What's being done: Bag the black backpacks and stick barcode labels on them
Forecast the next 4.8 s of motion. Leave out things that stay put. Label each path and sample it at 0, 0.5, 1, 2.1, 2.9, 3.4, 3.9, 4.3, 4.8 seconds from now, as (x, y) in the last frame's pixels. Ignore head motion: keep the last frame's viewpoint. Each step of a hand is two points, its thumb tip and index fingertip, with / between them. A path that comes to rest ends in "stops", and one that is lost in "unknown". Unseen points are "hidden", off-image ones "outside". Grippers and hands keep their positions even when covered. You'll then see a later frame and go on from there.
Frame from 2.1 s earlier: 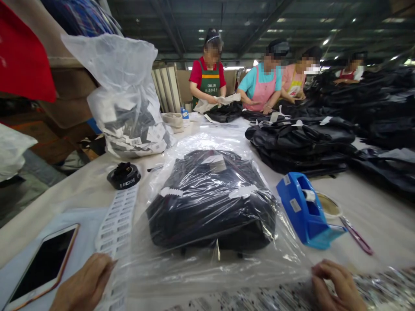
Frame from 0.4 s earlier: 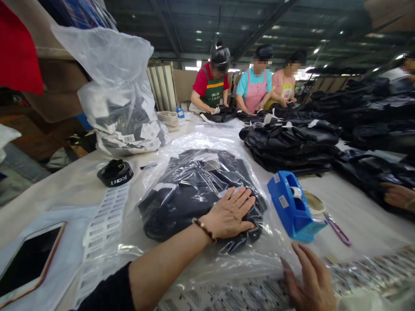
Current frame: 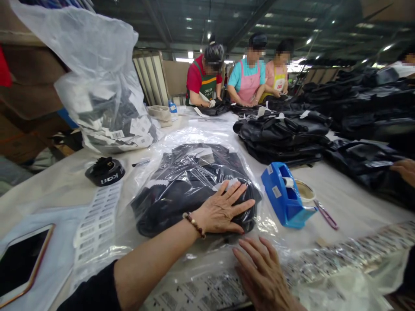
black backpack in clear plastic bag: (196, 192) (196, 192) (195, 193) (197, 194) (196, 183) (195, 184) (195, 185) (192, 194) (192, 191)
left hand: (243, 236)/(252, 203) (238, 242)/(254, 212) (235, 231)/(251, 212) (222, 221)/(220, 230) (222, 221)/(220, 228) unknown
right hand: (245, 267)/(233, 253) (252, 264)/(239, 254) (248, 246)/(238, 243) (252, 221)/(259, 228) (295, 189)/(297, 201) (303, 188)/(300, 199) (317, 225)/(309, 228) (313, 237)/(314, 241) (240, 227)/(238, 235)

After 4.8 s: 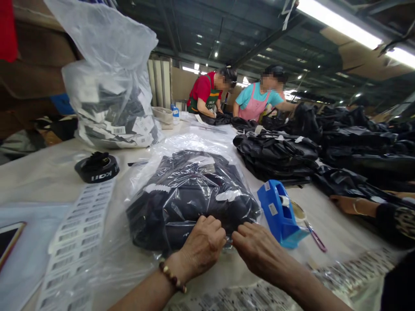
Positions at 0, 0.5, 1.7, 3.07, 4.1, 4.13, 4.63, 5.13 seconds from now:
black backpack in clear plastic bag: (193, 199) (190, 198) (202, 200) hidden (195, 202) (195, 201) (189, 197) (193, 198)
left hand: (222, 238)/(219, 244) (218, 239)/(219, 244) (132, 244)/(126, 255) unknown
right hand: (241, 242)/(239, 251) (236, 225)/(238, 219) (226, 250)/(224, 234) (302, 215)/(300, 223) (163, 264)/(164, 276) (163, 264)/(164, 276) (151, 226)/(156, 235) (169, 216)/(173, 217)

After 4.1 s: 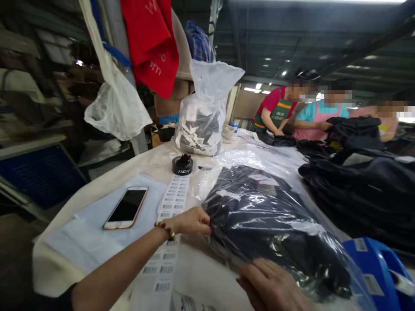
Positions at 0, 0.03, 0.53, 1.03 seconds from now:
black backpack in clear plastic bag: (269, 223) (269, 222) (261, 215) (263, 218)
right hand: (237, 266)/(237, 277) (237, 266)/(237, 277) (221, 226)/(223, 235) (234, 224)/(239, 227)

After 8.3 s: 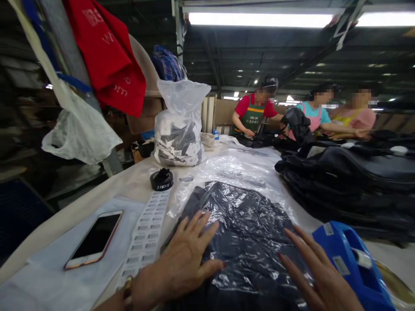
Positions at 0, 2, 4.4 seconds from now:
black backpack in clear plastic bag: (243, 246) (194, 236) (240, 237)
strip of barcode labels: (146, 238) (124, 271) (150, 218)
left hand: (218, 265)/(214, 228) outside/(108, 307) (199, 231)/(191, 244)
right hand: (272, 248)/(269, 221) (178, 266)/(172, 241) (223, 265)/(217, 248)

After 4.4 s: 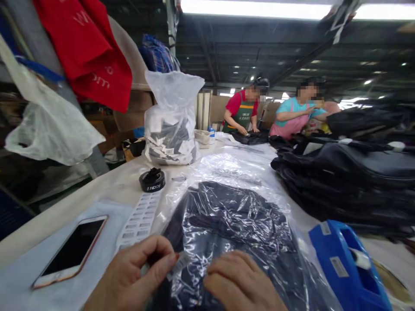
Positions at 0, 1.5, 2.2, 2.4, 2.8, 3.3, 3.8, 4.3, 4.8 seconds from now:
black backpack in clear plastic bag: (233, 246) (239, 223) stops
small barcode sticker: (182, 258) (235, 215) (235, 216) (235, 216) (234, 214) (233, 211) (233, 210) (233, 210) (232, 205)
left hand: (185, 243)/(176, 257) (237, 214)/(232, 214) (235, 214)/(231, 214) (235, 213)/(232, 214) (235, 212)/(231, 213) (235, 209)/(231, 210) (234, 208)/(229, 209) (233, 208)/(228, 209) (231, 202)/(227, 203)
right hand: (213, 282)/(206, 261) (209, 254)/(204, 226) (211, 250)/(205, 224) (212, 250)/(205, 224) (211, 251)/(204, 226) (211, 253)/(205, 228) unknown

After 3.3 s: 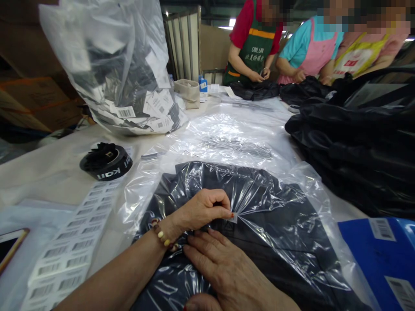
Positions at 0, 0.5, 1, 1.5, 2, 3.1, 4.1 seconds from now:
small barcode sticker: (231, 218) (231, 218) (230, 217) (229, 207) (232, 209) (237, 216) (236, 214)
left hand: (234, 214)/(227, 216) (232, 214)/(224, 216) (231, 213)/(223, 215) (228, 202)/(221, 203) (232, 209)/(228, 210) (237, 216)/(231, 216) (236, 214)/(234, 210)

